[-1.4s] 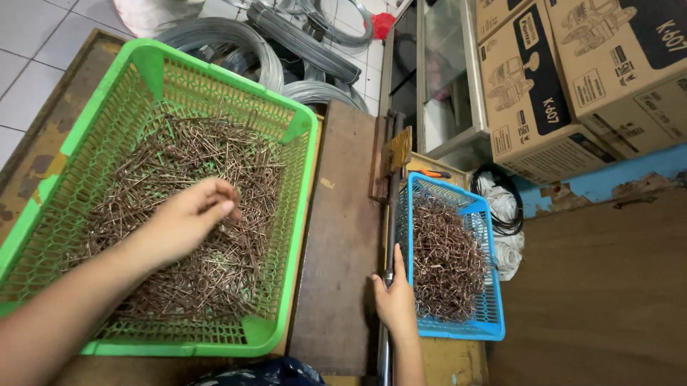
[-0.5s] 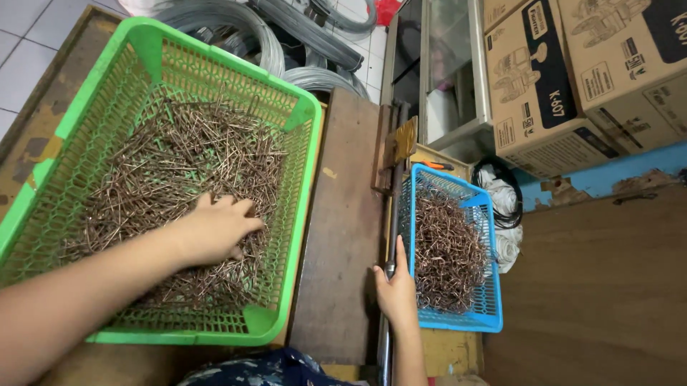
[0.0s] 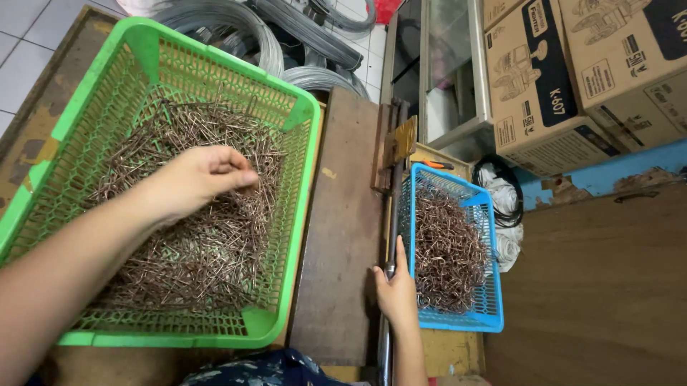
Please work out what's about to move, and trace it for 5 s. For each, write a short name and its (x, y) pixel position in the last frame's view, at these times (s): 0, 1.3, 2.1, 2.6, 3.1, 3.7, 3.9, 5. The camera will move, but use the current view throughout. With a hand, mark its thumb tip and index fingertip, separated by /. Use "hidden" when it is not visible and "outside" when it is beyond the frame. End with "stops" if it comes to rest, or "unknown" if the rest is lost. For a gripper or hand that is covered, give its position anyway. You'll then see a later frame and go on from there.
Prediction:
long metal press lever: (392, 253) (425, 250) (421, 257) (407, 258) (396, 260) (389, 251) (386, 250) (380, 254)
copper wire piece: (254, 179) (360, 158) (371, 162) (373, 165) (382, 165) (382, 165) hidden hidden
left hand: (255, 180)/(254, 175) (360, 152)/(354, 145) (366, 148)/(365, 150) (370, 154)/(362, 154) (371, 146)/(352, 141) (425, 252)/(430, 233) (422, 252)/(430, 234) (415, 254)/(439, 231)
right hand: (377, 269)/(400, 236) (414, 269)/(428, 227) (410, 274)/(423, 234) (395, 276)/(411, 236) (386, 275)/(403, 239) (376, 277)/(394, 256) (378, 276)/(389, 261) (372, 274)/(379, 273)

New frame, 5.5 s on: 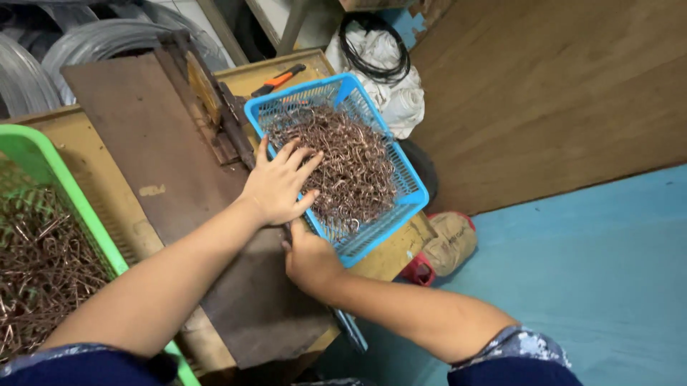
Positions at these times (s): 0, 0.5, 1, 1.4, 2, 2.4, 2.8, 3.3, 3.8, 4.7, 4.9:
long metal press lever: (281, 218) (282, 230) (300, 215) (305, 200) (281, 227) (281, 229) (291, 222) (292, 208) stops
copper wire piece: hidden hidden (204, 132) (202, 176) hidden hidden hidden hidden hidden hidden hidden
left hand: (316, 194)/(321, 155) (197, 138)/(170, 107) (194, 129)/(195, 128) (190, 172)/(184, 174) (228, 158)/(229, 141) (243, 234)/(246, 212) (152, 293)/(131, 254) outside (7, 297)/outside outside outside
right hand: (286, 246)/(293, 228) (283, 256)/(281, 209) (297, 246)/(290, 187) (304, 233)/(294, 165) (284, 251)/(281, 202) (283, 255)/(280, 207) (289, 247)/(287, 198) (294, 236)/(291, 187) stops

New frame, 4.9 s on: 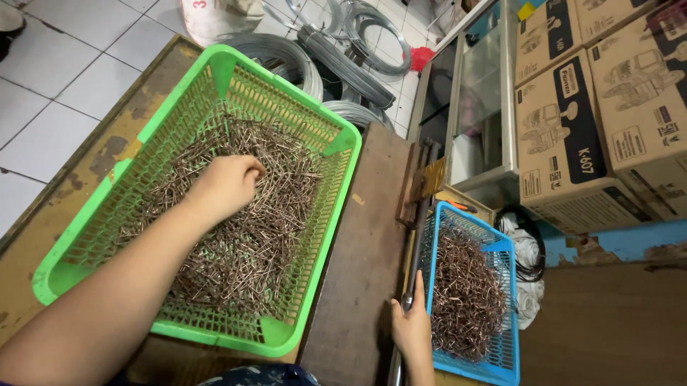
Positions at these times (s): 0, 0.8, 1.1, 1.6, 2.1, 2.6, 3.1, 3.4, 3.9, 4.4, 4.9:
long metal press lever: (410, 285) (410, 286) (410, 286) (409, 286) (413, 283) (453, 278) (456, 278) (449, 281) (416, 285) (403, 282) (409, 277)
copper wire piece: (261, 175) (269, 175) (269, 177) (279, 189) (304, 200) (378, 190) (389, 187) (400, 189) (403, 193) (415, 190) (415, 190)
left hand: (256, 175)/(265, 175) (264, 180)/(278, 168) (262, 181)/(277, 170) (280, 194)/(283, 189) (302, 201)/(306, 198) (373, 186)/(377, 183) (382, 185)/(385, 181) (391, 187)/(394, 182) (395, 191)/(395, 185) (447, 270)/(462, 256) (451, 290)/(454, 267)
right hand: (394, 302)/(422, 271) (394, 302)/(422, 271) (394, 302)/(421, 271) (394, 301)/(421, 271) (398, 300)/(426, 267) (438, 294)/(457, 258) (445, 297)/(462, 260) (437, 301)/(453, 265) (404, 305)/(425, 272) (390, 303)/(409, 281) (390, 300)/(402, 293)

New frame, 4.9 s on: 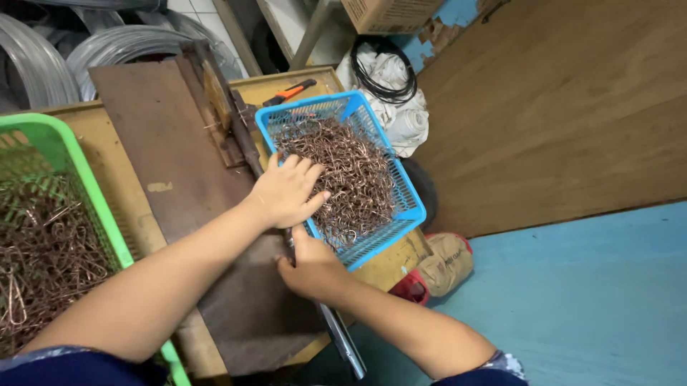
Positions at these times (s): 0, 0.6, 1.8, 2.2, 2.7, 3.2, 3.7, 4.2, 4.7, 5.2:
long metal press lever: (282, 217) (283, 224) (280, 222) (280, 231) (299, 217) (306, 176) (279, 229) (279, 230) (277, 228) (293, 204)
copper wire piece: (214, 125) hidden hidden hidden (220, 134) (222, 155) (190, 182) hidden hidden hidden
left hand: (328, 196)/(319, 169) (329, 203)/(326, 175) (323, 202)/(322, 171) (208, 138)/(187, 109) (203, 128)/(207, 127) (206, 152)/(205, 151) (170, 180)/(162, 177) (251, 123)/(251, 83) (186, 248)/(177, 193) (60, 294)/outside
right hand: (277, 258)/(288, 235) (282, 246)/(295, 240) (277, 246)/(292, 235) (280, 256)/(281, 211) (300, 242)/(292, 181) (307, 203)/(296, 139) (283, 252)/(281, 204) (283, 251)/(281, 205) (283, 254)/(279, 205) (296, 229)/(294, 184)

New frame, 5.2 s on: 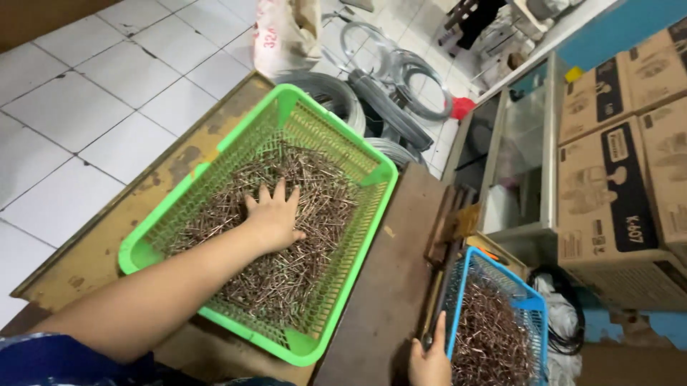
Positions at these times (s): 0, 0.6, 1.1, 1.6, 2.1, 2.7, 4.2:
long metal press lever: (432, 324) (433, 331) (433, 331) (432, 331) (432, 329) (432, 328) (484, 329)
copper wire piece: hidden hidden hidden hidden (301, 195) (300, 195) (434, 234)
left hand: (307, 236)/(297, 186) (290, 229)/(288, 224) (303, 219)/(294, 222) (308, 221)/(303, 211) (306, 195)/(298, 196) (297, 202)/(291, 184) (416, 230)/(421, 228)
right hand: (416, 342)/(446, 312) (419, 348)/(447, 316) (419, 346)/(447, 316) (418, 346)/(448, 317) (417, 341)/(449, 314) (417, 342)/(448, 314) (472, 347)/(489, 307)

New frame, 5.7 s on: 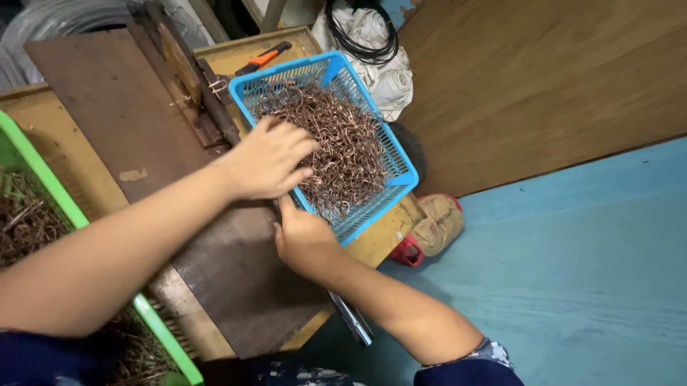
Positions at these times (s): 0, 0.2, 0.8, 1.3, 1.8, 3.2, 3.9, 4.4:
long metal press lever: (273, 199) (271, 195) (268, 198) (270, 202) (271, 201) (295, 151) (269, 205) (269, 203)
copper wire piece: (189, 99) (189, 99) hidden hidden hidden (209, 127) (174, 143) hidden
left hand: (316, 170)/(314, 150) (311, 175)/(311, 146) (312, 180)/(312, 148) (315, 182)/(318, 146) (319, 186)/(318, 145) (182, 129)/(192, 137) (160, 144)/(158, 148) (206, 114)/(148, 33)
right hand: (276, 227)/(280, 193) (272, 234)/(282, 200) (283, 232)/(286, 216) (281, 230)/(286, 221) (278, 229)/(285, 215) (317, 179)/(271, 112) (279, 234)/(268, 184) (283, 233)/(268, 183)

